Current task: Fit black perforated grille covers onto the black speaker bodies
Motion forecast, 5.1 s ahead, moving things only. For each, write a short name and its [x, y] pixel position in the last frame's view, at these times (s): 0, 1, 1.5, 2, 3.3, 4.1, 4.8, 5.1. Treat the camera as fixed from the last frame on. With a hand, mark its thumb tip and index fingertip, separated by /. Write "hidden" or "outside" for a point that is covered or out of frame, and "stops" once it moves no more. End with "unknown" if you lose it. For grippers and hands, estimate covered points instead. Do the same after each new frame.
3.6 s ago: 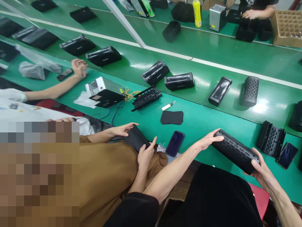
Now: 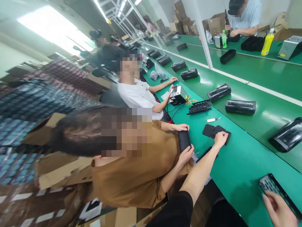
black perforated grille cover: hidden [264, 176] [264, 176] outside outside outside outside outside
black fabric sheet: [222, 134] [239, 142] [263, 147] [276, 196] [286, 201] [293, 223] outside outside
thin stack of black fabric sheets: [221, 134] [235, 140] [238, 142] stops
left hand: [228, 134]/[226, 135] [237, 141]/[235, 135] [235, 141]/[232, 132] [281, 191]/[282, 191] [277, 185]/[270, 180] [281, 198]/[270, 186] [278, 197]/[274, 190] [276, 197]/[278, 190]

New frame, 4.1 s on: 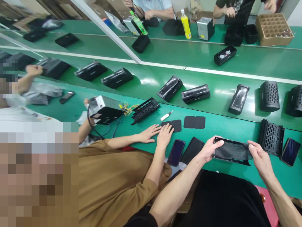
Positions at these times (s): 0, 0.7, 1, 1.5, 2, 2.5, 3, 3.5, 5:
black perforated grille cover: [232, 151] [232, 150] [232, 150] [233, 149] [234, 151] [236, 152] stops
black fabric sheet: [232, 151] [234, 152] [234, 154] [234, 154] [235, 156] [236, 157] stops
left hand: [225, 142]/[222, 140] [223, 143]/[223, 140] [222, 144]/[224, 139] [223, 144]/[224, 137] [222, 151]/[225, 139] [223, 147]/[226, 141] [224, 145]/[227, 142] [225, 148]/[227, 142] [221, 152]/[225, 143]
right hand: [248, 146]/[250, 159] [245, 148]/[251, 153] [247, 150]/[253, 154] [248, 155]/[252, 153] [250, 151]/[254, 158] [251, 152]/[255, 158] stops

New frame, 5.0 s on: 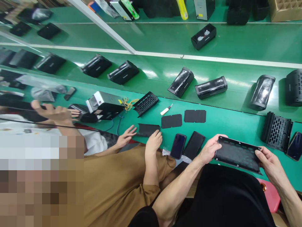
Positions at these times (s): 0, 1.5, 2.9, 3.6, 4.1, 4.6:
black perforated grille cover: [238, 154] [238, 152] [227, 142] [228, 135] [228, 130] [231, 136]
black fabric sheet: [238, 155] [238, 153] [227, 142] [228, 135] [229, 131] hidden
black speaker body: [262, 93] [262, 93] hidden hidden [252, 136] [235, 130]
left hand: [222, 148]/[227, 139] [219, 151]/[226, 137] [228, 127]/[239, 140] unknown
right hand: [255, 150]/[256, 155] [256, 157]/[256, 149] unknown

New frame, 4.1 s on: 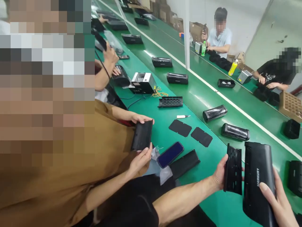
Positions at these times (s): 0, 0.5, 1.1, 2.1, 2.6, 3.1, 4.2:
black perforated grille cover: [234, 169] [236, 175] hidden [251, 183] hidden hidden [236, 203]
black speaker body: [259, 183] [250, 170] [251, 160] [283, 194] [257, 188] [259, 196] [240, 201]
left hand: [226, 153]/[243, 166] [235, 155]/[251, 153] [240, 150]/[242, 142] [243, 162]/[258, 171] [240, 186]/[241, 157] [237, 186]/[238, 160] [232, 179]/[230, 168]
right hand: [262, 180]/[270, 169] [247, 166]/[264, 157] [242, 178]/[270, 170] unknown

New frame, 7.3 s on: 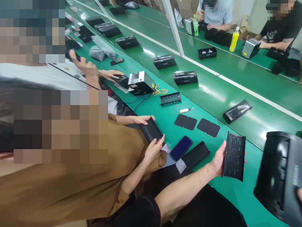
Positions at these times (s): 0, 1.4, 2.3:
black speaker body: hidden [269, 174] [269, 185]
left hand: [226, 141]/[244, 150] [246, 151]/[246, 122] unknown

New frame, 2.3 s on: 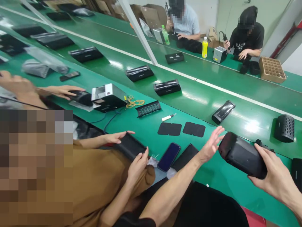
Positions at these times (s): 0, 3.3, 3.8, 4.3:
black speaker body: [243, 156] [259, 121] stops
black speaker body: [223, 112] hidden hidden [241, 162]
black perforated grille cover: [185, 158] [219, 169] [227, 162] [226, 158]

